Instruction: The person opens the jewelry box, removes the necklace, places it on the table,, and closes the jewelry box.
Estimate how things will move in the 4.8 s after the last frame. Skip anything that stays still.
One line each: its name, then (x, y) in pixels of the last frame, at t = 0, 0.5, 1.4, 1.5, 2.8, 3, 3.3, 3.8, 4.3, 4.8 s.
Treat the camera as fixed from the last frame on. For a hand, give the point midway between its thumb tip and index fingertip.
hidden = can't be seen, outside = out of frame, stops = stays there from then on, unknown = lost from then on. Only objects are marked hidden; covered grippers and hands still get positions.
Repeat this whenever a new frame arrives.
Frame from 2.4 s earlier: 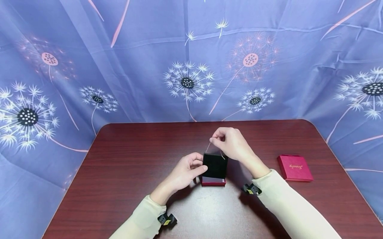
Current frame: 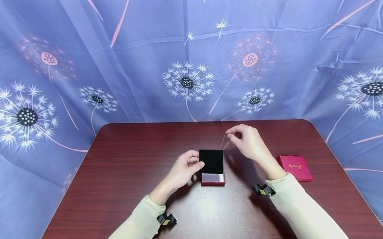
thin silver necklace: (224, 143) (221, 144) (218, 142) (218, 142) (226, 137) (229, 134) (235, 131) (241, 125) (240, 125) (241, 129)
right hand: (230, 135) (222, 134) (219, 133) (219, 133) (232, 121) (236, 117) (242, 112) (248, 104) (248, 108) (248, 115)

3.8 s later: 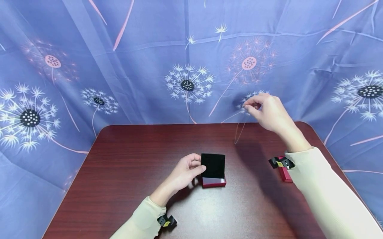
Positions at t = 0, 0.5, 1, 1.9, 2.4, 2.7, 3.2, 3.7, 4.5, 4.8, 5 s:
thin silver necklace: (241, 126) (240, 127) (240, 131) (240, 136) (240, 138) (239, 139) (239, 142) (239, 144) (239, 147) stops
right hand: (247, 106) (247, 110) (247, 117) (248, 128) (249, 133) (249, 136) (248, 141) (247, 149) (246, 161) (246, 165) (246, 167)

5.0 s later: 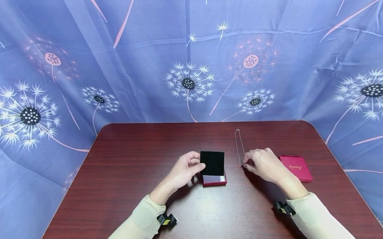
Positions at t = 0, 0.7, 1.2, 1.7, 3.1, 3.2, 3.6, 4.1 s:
right hand: (247, 166) (247, 171) (246, 174) (247, 174) (227, 160) stops

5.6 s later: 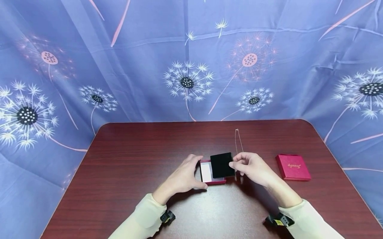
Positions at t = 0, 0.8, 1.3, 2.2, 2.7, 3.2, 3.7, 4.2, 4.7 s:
black velvet insert: (222, 165) (221, 168) (217, 169) (214, 170) stops
right hand: (233, 165) (232, 167) (227, 168) (224, 167) (222, 168) (221, 168) (221, 169) (222, 170) (220, 172)

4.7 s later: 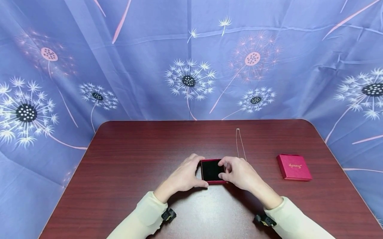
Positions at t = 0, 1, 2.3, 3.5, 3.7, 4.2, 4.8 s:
right hand: (221, 171) (221, 172) (231, 167) (276, 162) (282, 163) (294, 167) (295, 169)

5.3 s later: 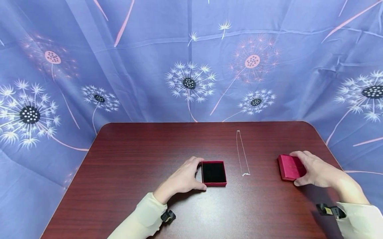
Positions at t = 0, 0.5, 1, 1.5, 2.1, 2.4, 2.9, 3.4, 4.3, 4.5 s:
red box lid with gold lettering: (293, 167) (288, 163) (276, 161) (259, 160) (240, 162) (230, 164) (221, 166) (216, 168) stops
right hand: (294, 170) (287, 165) (275, 163) (258, 162) (238, 164) (229, 166) (220, 168) (217, 170) stops

